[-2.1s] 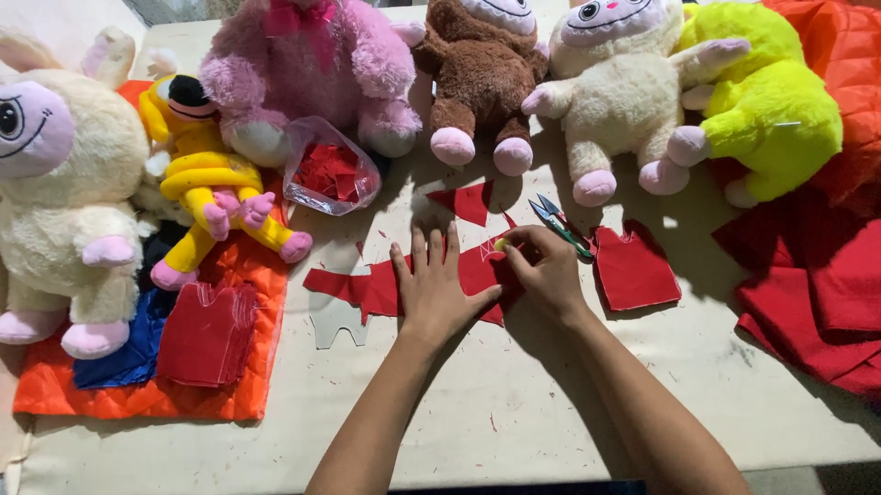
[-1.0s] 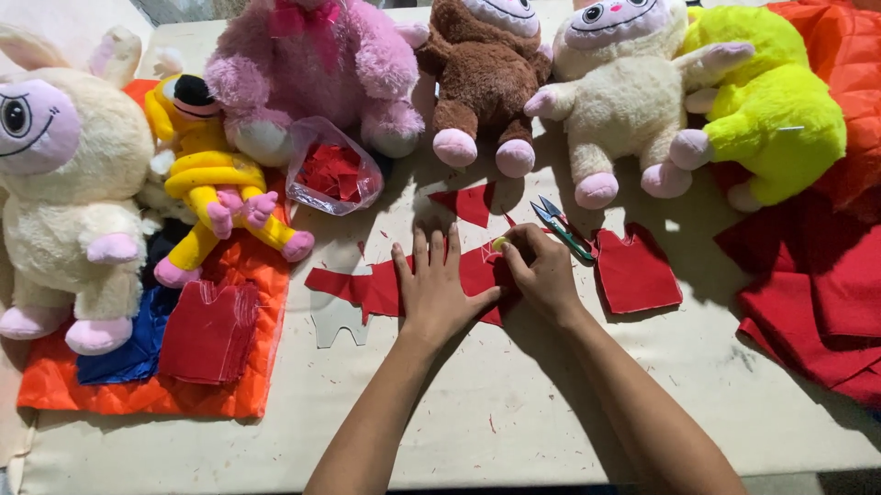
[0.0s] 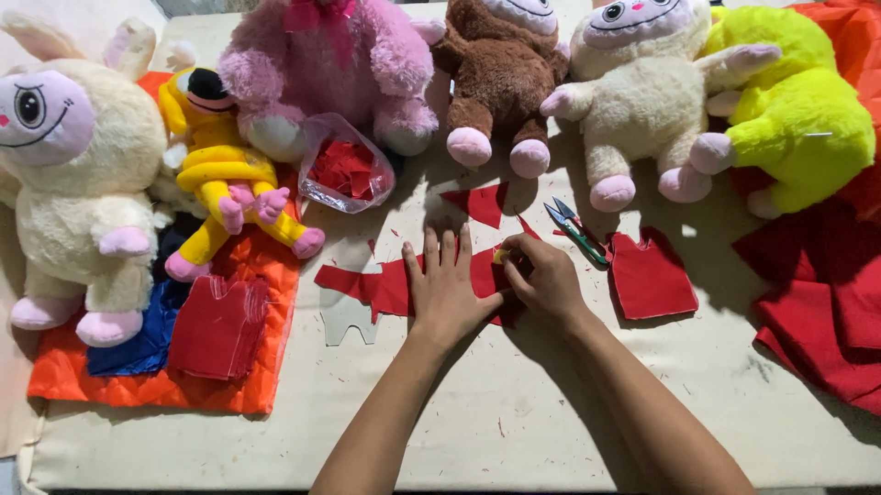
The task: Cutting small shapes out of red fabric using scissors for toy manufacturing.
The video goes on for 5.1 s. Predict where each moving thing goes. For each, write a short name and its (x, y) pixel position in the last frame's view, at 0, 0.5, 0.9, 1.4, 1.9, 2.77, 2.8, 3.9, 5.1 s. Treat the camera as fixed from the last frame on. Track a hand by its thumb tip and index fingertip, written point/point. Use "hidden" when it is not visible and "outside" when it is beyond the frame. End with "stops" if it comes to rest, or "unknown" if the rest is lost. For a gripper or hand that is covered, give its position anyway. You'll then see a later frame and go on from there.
yellow tailor's chalk: (500, 256) (499, 256) (501, 255) (499, 257) (509, 266) (524, 256) (523, 255) (532, 260) (517, 249)
left hand: (504, 296)/(466, 229) (502, 296)/(466, 229) (503, 294)/(465, 229) (500, 297)/(465, 229) (511, 293)/(466, 231) (526, 309)/(500, 234) (526, 309)/(499, 235) (531, 309)/(499, 233) (523, 313)/(498, 236)
right hand: (504, 260)/(503, 246) (506, 262)/(501, 246) (504, 253)/(505, 244) (503, 262)/(500, 248) (514, 271)/(508, 257) (526, 254)/(524, 243) (527, 254)/(525, 242) (533, 263)/(529, 254) (518, 246)/(514, 234)

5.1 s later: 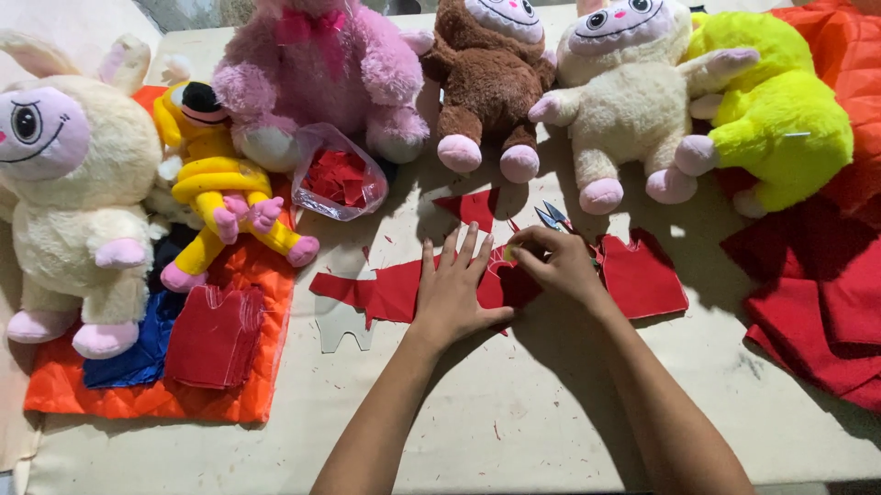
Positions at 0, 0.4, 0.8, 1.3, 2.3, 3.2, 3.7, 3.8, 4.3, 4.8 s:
yellow tailor's chalk: (509, 253) (506, 274) (520, 281) (533, 290) (492, 261) (525, 292) (525, 262) (516, 255) (522, 268) (545, 287)
right hand: (510, 250)/(507, 238) (509, 269)/(502, 263) (522, 286)/(511, 277) (534, 296)/(526, 288) (495, 263)/(487, 254) (528, 293)/(519, 284) (528, 262)/(524, 250) (519, 254)/(516, 242) (526, 266)/(521, 262) (548, 292)/(539, 286)

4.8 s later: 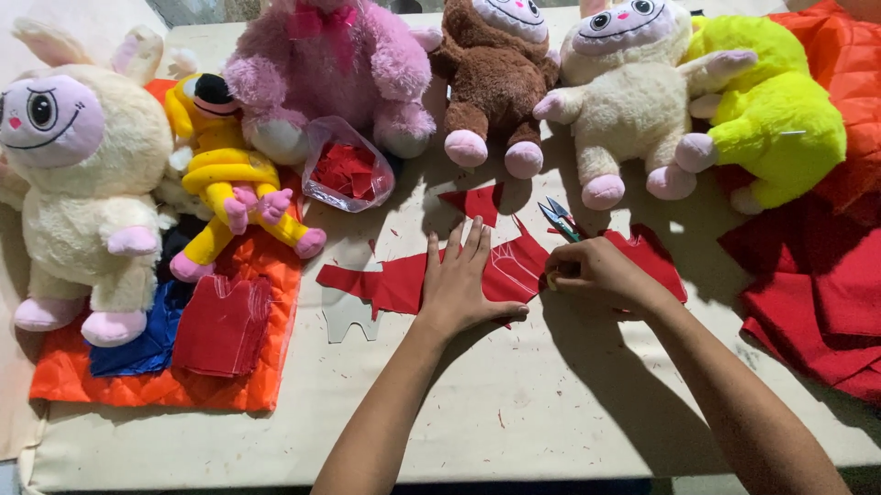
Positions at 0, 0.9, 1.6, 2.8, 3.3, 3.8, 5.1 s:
red fabric piece with chalk marks: (438, 279) (437, 281) (449, 286) (455, 304) stops
yellow tailor's chalk: (549, 279) (522, 240) (555, 215) (516, 239) (520, 231) (499, 248) (500, 247)
small triangular red fabric scrap: (476, 202) (476, 202) (476, 202) (449, 195) stops
left hand: (528, 312)/(490, 232) (526, 314)/(487, 232) (530, 291)/(452, 235) (499, 292)/(487, 223) stops
right hand: (552, 284)/(543, 279) (531, 237)/(524, 227) (561, 218)/(569, 208) (521, 240)/(517, 222) (527, 230)/(525, 218) (504, 248)/(496, 241) (508, 242)/(500, 234)

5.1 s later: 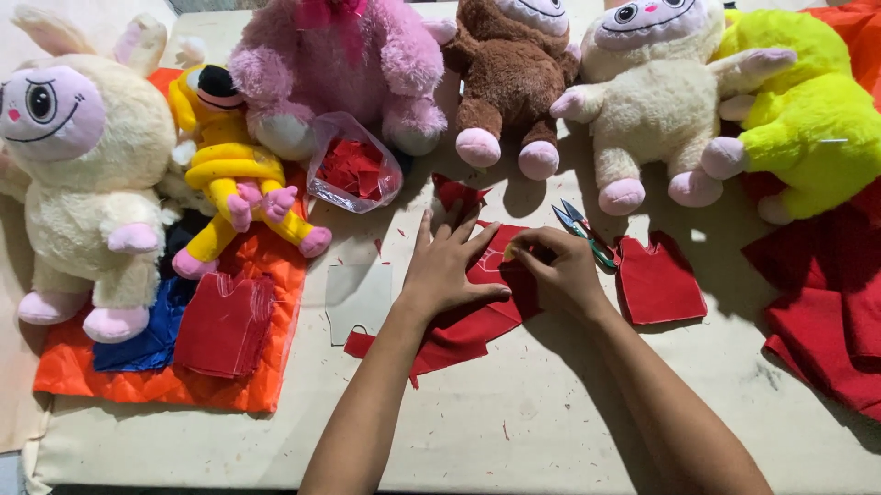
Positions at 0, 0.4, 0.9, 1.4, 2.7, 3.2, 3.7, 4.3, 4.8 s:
yellow tailor's chalk: (509, 253) (504, 264) (512, 248) (524, 262) (525, 259) (523, 258) (536, 238) (505, 261) (547, 227)
right hand: (518, 248)/(510, 240) (508, 262)/(500, 254) (518, 246)/(515, 238) (529, 261)/(519, 253) (530, 254)/(528, 245) (525, 253)/(522, 244) (544, 234)/(546, 226) (509, 260)/(504, 249) (554, 227)/(555, 218)

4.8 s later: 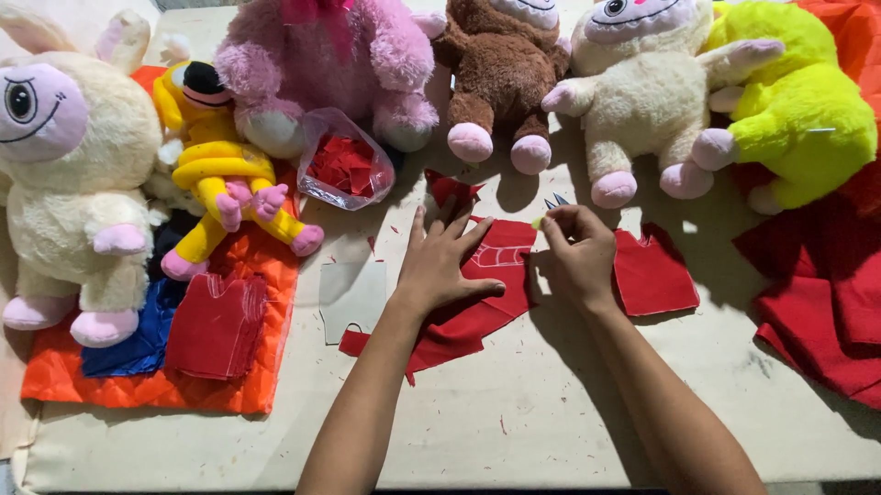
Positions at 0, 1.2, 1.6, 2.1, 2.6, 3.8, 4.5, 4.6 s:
red fabric piece with chalk marks: (456, 305) (470, 302) (488, 299) (479, 308) (457, 281) (453, 248) (469, 228) (468, 223)
yellow tailor's chalk: (540, 221) (529, 183) stops
green-handled thread snips: (560, 203) (584, 227) (577, 224) (580, 242) (548, 255) (588, 243) (607, 235) (605, 233)
left hand: (502, 290)/(491, 220) (482, 262)/(472, 246) (488, 261)/(516, 227) (508, 277)/(518, 260) (475, 261)/(467, 202) (399, 219)/(386, 180) (492, 236)/(500, 222) (491, 229)/(488, 213)
right hand: (547, 221)/(548, 212) (567, 233)/(569, 220) (548, 233)/(562, 203) (531, 254)/(531, 235) (537, 246)/(523, 257) (536, 236)/(548, 245) (545, 232)/(551, 242) (543, 232)/(551, 242)

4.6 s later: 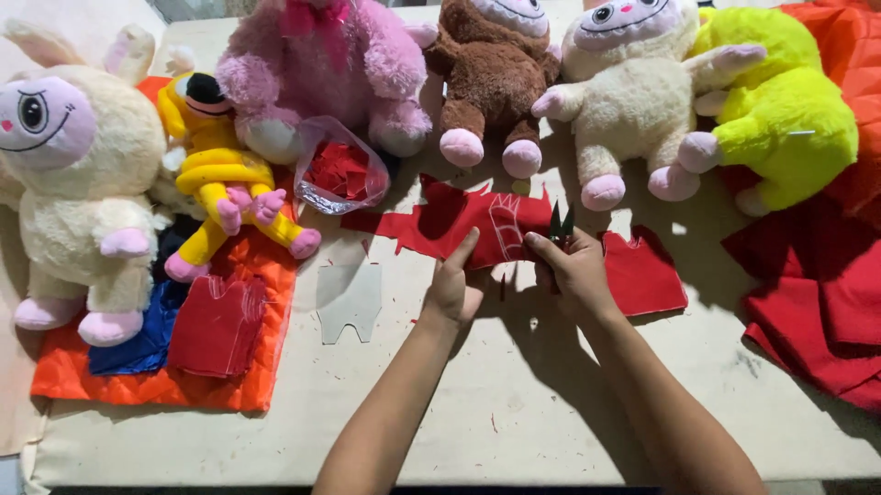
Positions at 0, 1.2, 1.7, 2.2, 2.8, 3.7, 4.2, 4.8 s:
green-handled thread snips: (560, 230) (519, 245) (517, 244) (511, 246) (511, 250) stops
left hand: (483, 230)/(481, 215) (503, 234)/(475, 198) (506, 233)/(470, 198) (485, 230)/(454, 195) (494, 231)/(453, 191) (497, 233)/(458, 196) (507, 236)/(468, 194) (503, 234)/(471, 197)
right hand: (533, 234)/(542, 244) (526, 241)/(511, 264) (523, 240)/(510, 263) (515, 241)/(503, 265) (517, 246)/(504, 268) (514, 245)/(498, 266) (518, 245)/(510, 270) (517, 243)/(506, 264)

